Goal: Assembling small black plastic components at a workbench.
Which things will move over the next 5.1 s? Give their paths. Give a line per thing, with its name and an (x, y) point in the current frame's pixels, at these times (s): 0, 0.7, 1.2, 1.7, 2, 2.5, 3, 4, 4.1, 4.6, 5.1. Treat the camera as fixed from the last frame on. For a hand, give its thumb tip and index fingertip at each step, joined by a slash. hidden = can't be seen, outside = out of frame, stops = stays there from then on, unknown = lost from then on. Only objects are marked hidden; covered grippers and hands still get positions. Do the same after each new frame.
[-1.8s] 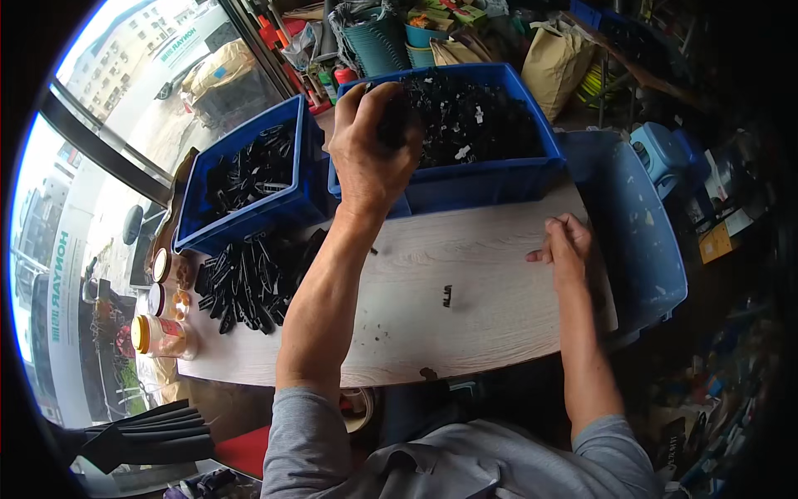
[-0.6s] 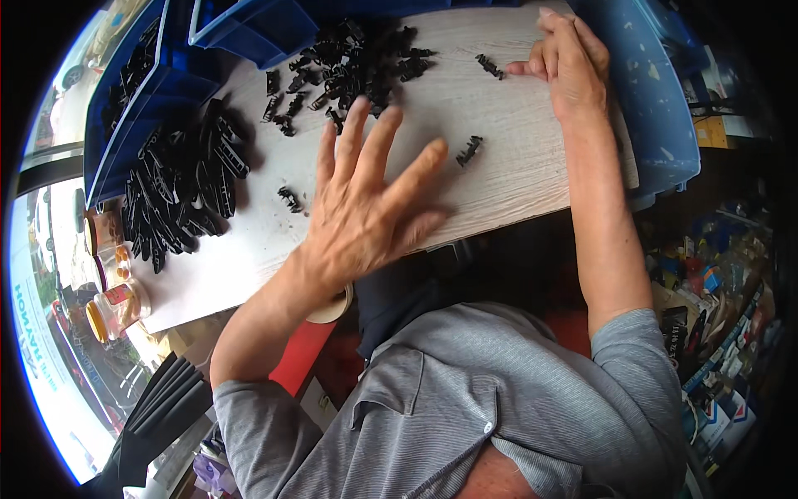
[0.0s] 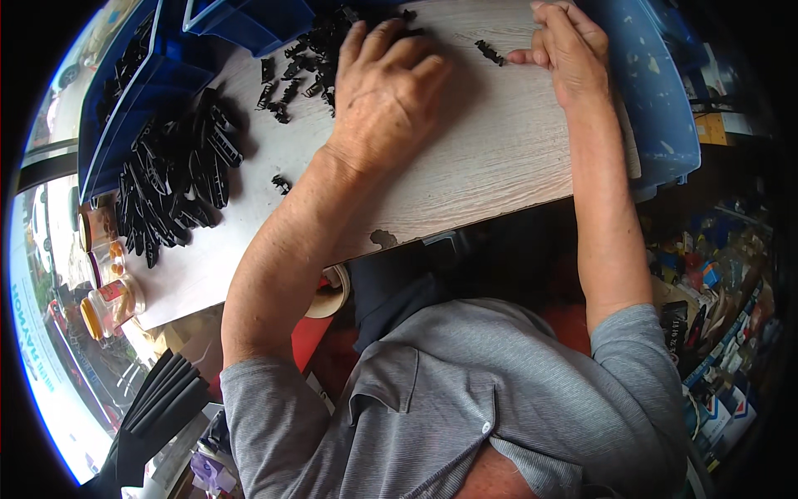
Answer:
left hand: (430, 85)/(444, 66) (274, 211)/(267, 198) (278, 200)/(263, 197) (282, 193)/(267, 194) (280, 192)/(268, 194) (272, 195)/(262, 195) (276, 192)/(267, 194) stops
right hand: outside/(539, 16) outside/(524, 10) outside/(532, 3) outside/(551, 16) (552, 19)/(547, 34) (560, 40)/(551, 52) (569, 42)/(557, 61) (553, 38)/(542, 52) (553, 38)/(545, 54) (553, 32)/(545, 48) (559, 29)/(549, 46)

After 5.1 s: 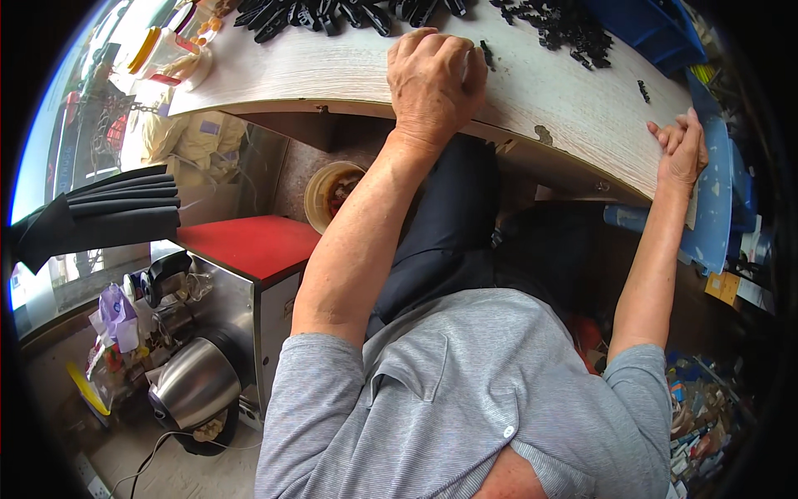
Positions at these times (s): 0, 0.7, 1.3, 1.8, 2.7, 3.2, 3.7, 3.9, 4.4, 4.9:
small black plastic clip: (487, 55) (487, 55) (487, 55) (490, 57) (511, 72) (496, 53) (564, 87) (567, 91) stops
left hand: (476, 50)/(469, 46) (482, 58)/(472, 56) (480, 57)/(471, 52) (495, 83)/(499, 58) (498, 78)/(501, 70) (490, 57)/(487, 56) (553, 76)/(559, 81) (559, 79)/(565, 86) (560, 80)/(568, 90) (454, 41)/(455, 16)
right hand: (684, 109)/(673, 115) (690, 113)/(678, 119) (684, 113)/(675, 120) (673, 109)/(668, 118) (672, 112)/(667, 121) (671, 109)/(666, 121) (587, 83)/(577, 81) (582, 83)/(577, 82) (579, 82)/(576, 82) (586, 83)/(583, 90)

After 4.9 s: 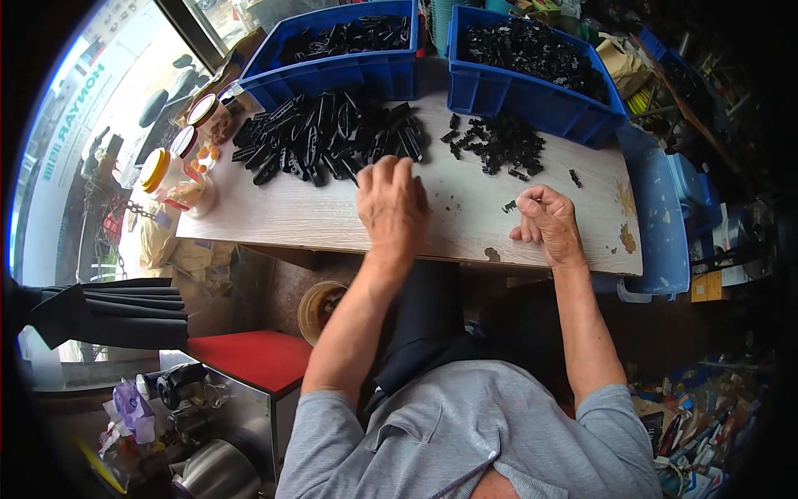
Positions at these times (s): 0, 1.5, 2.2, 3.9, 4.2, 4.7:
long black plastic housing: hidden (428, 169) (449, 186) (517, 199) (519, 202) (612, 184)
left hand: (415, 184)/(413, 163) (419, 183)/(411, 171) (455, 211)/(451, 193) (514, 192)/(514, 197) (511, 193)/(511, 195) (431, 164)/(431, 140)
right hand: (522, 198)/(520, 202) (524, 193)/(522, 197) (526, 193)/(522, 195) (530, 186)/(528, 195) (524, 186)/(528, 208) (625, 188)/(612, 203)

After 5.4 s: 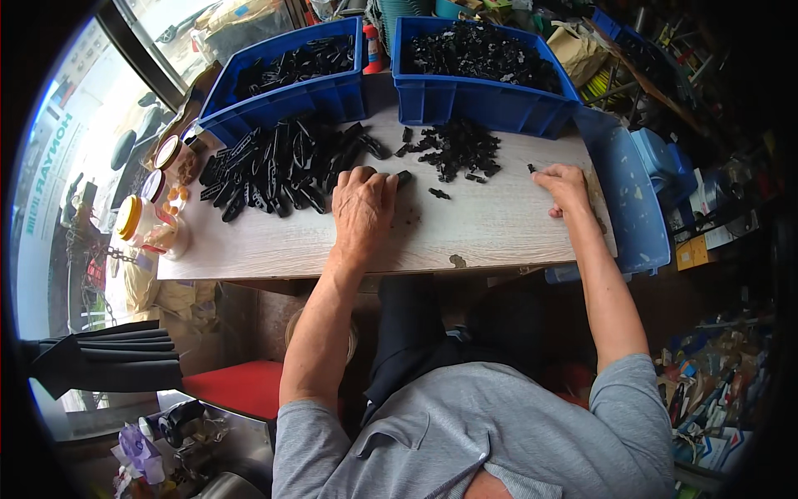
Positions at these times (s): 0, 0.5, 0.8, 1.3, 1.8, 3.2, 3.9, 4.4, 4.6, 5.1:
small black plastic clip: (532, 170) (498, 185) (483, 206) (465, 202) (468, 204) (470, 201) hidden hidden hidden hidden
long black plastic housing: (398, 180) (393, 186) (393, 186) (393, 186) (401, 187) (456, 210) (466, 214) (470, 205) (534, 184) hidden
left hand: (391, 180)/(385, 172) (470, 211)/(466, 188) (479, 213)/(475, 206) (458, 197)/(461, 202) (408, 189)/(391, 176) (472, 210)/(468, 204) (457, 210)/(459, 209) (438, 199)/(443, 199) (436, 197)/(441, 181) (443, 199)/(444, 195)
right hand: (535, 175)/(540, 176) (510, 189)/(510, 197) (489, 199)/(487, 211) (473, 202)/(472, 198) (480, 200)/(482, 202) (477, 201)/(477, 198) (471, 204)/(476, 218) (484, 194)/(493, 216) (547, 181)/(546, 201) (537, 186)/(530, 186)

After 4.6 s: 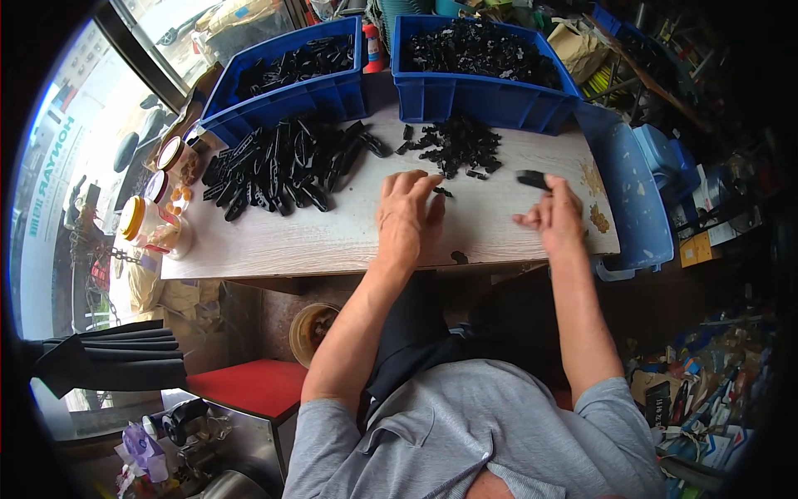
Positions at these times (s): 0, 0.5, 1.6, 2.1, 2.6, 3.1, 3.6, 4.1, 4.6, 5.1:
small black plastic clip: (443, 192) (452, 194) (467, 204) (472, 206) (472, 205) (473, 204) (471, 202) (473, 200) (480, 192) (482, 195)
long black plastic housing: (377, 145) (377, 145) (377, 145) (373, 151) (394, 187) (395, 193) (425, 215) (433, 226) (461, 207) (472, 202)
left hand: (435, 194)/(440, 178) (442, 196)/(443, 193) (460, 201)/(463, 201) (391, 169)/(378, 158) (390, 203)/(385, 197) (388, 204)/(380, 192) (425, 218)/(415, 210) (421, 232)/(420, 212) (466, 216)/(459, 204) (486, 208)/(483, 199)
right hand: (547, 176)/(546, 196) (536, 182)/(530, 182) (471, 201)/(471, 199) (483, 200)/(483, 200) (481, 199)/(483, 200) (483, 198)/(483, 198) (482, 195)/(483, 198) (484, 195)/(485, 197) (492, 191)/(489, 193) (494, 193)/(491, 194)

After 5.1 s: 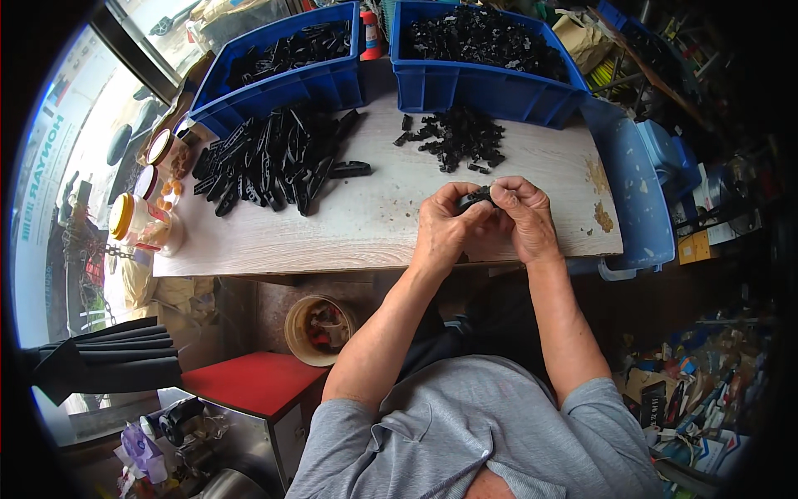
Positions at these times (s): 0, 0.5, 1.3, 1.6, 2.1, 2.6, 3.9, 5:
long black plastic housing: (475, 198) (484, 203) (499, 197) (591, 166) hidden hidden hidden hidden
small black plastic clip: hidden hidden hidden hidden hidden (466, 188) (468, 185) (450, 199)
long black plastic housing: (350, 170) (350, 170) (350, 170) (350, 170) (350, 170) (350, 170) (375, 196) (370, 199)
left hand: (490, 205)/(486, 195) (477, 191)/(478, 195) (459, 188)/(453, 183) (434, 171)/(436, 164) (425, 185)/(431, 167) (458, 189)/(458, 189) (367, 202)/(364, 185) (442, 200)/(443, 201)
right hand: (498, 189)/(495, 189) (491, 192)/(488, 190) (511, 191)/(518, 211) (605, 169)/(594, 184) (562, 168)/(564, 182) (477, 185)/(474, 187) (480, 183)/(481, 185) (456, 202)/(456, 196)

